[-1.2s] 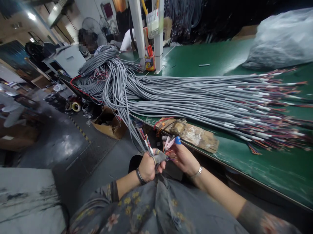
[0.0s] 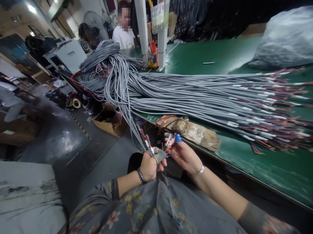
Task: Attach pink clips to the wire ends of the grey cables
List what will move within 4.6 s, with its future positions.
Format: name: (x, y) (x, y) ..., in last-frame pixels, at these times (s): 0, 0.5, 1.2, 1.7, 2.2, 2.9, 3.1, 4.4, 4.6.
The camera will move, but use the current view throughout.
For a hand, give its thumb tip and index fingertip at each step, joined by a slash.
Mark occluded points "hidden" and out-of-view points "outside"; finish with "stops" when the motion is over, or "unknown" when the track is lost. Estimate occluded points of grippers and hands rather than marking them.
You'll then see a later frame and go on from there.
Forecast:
left hand: (167, 151)/(162, 157) (166, 154)/(161, 160) (170, 160)/(162, 166) (166, 156)/(161, 162) (169, 150)/(163, 156) (169, 150)/(164, 156) (169, 151)/(163, 157) (166, 149)/(162, 156) (165, 151)/(161, 157)
right hand: (175, 135)/(167, 138) (177, 139)/(165, 147) (165, 152)/(165, 157) (169, 151)/(168, 153) (174, 137)/(169, 144) (176, 135)/(166, 141) (176, 135)/(167, 139) (177, 135)/(166, 139) (181, 136)/(167, 143)

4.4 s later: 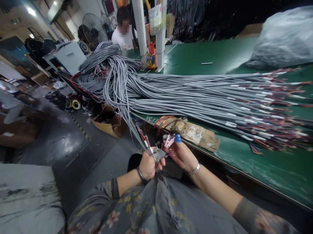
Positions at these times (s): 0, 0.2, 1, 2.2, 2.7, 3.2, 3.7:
bunch of grey cables: (148, 146) (147, 149) (147, 148) (148, 147) (142, 151) (148, 152) (149, 152)
left hand: (165, 150)/(161, 157) (165, 152)/(160, 158) (165, 147)/(162, 154) (165, 148)/(161, 155) (159, 153)/(156, 158) (165, 156)/(159, 162) (166, 156)/(160, 162)
right hand: (176, 136)/(166, 140) (180, 137)/(166, 144) (176, 136)/(166, 140) (176, 136)/(166, 139) (174, 138)/(166, 143) (160, 156)/(163, 156) (160, 155)/(164, 156)

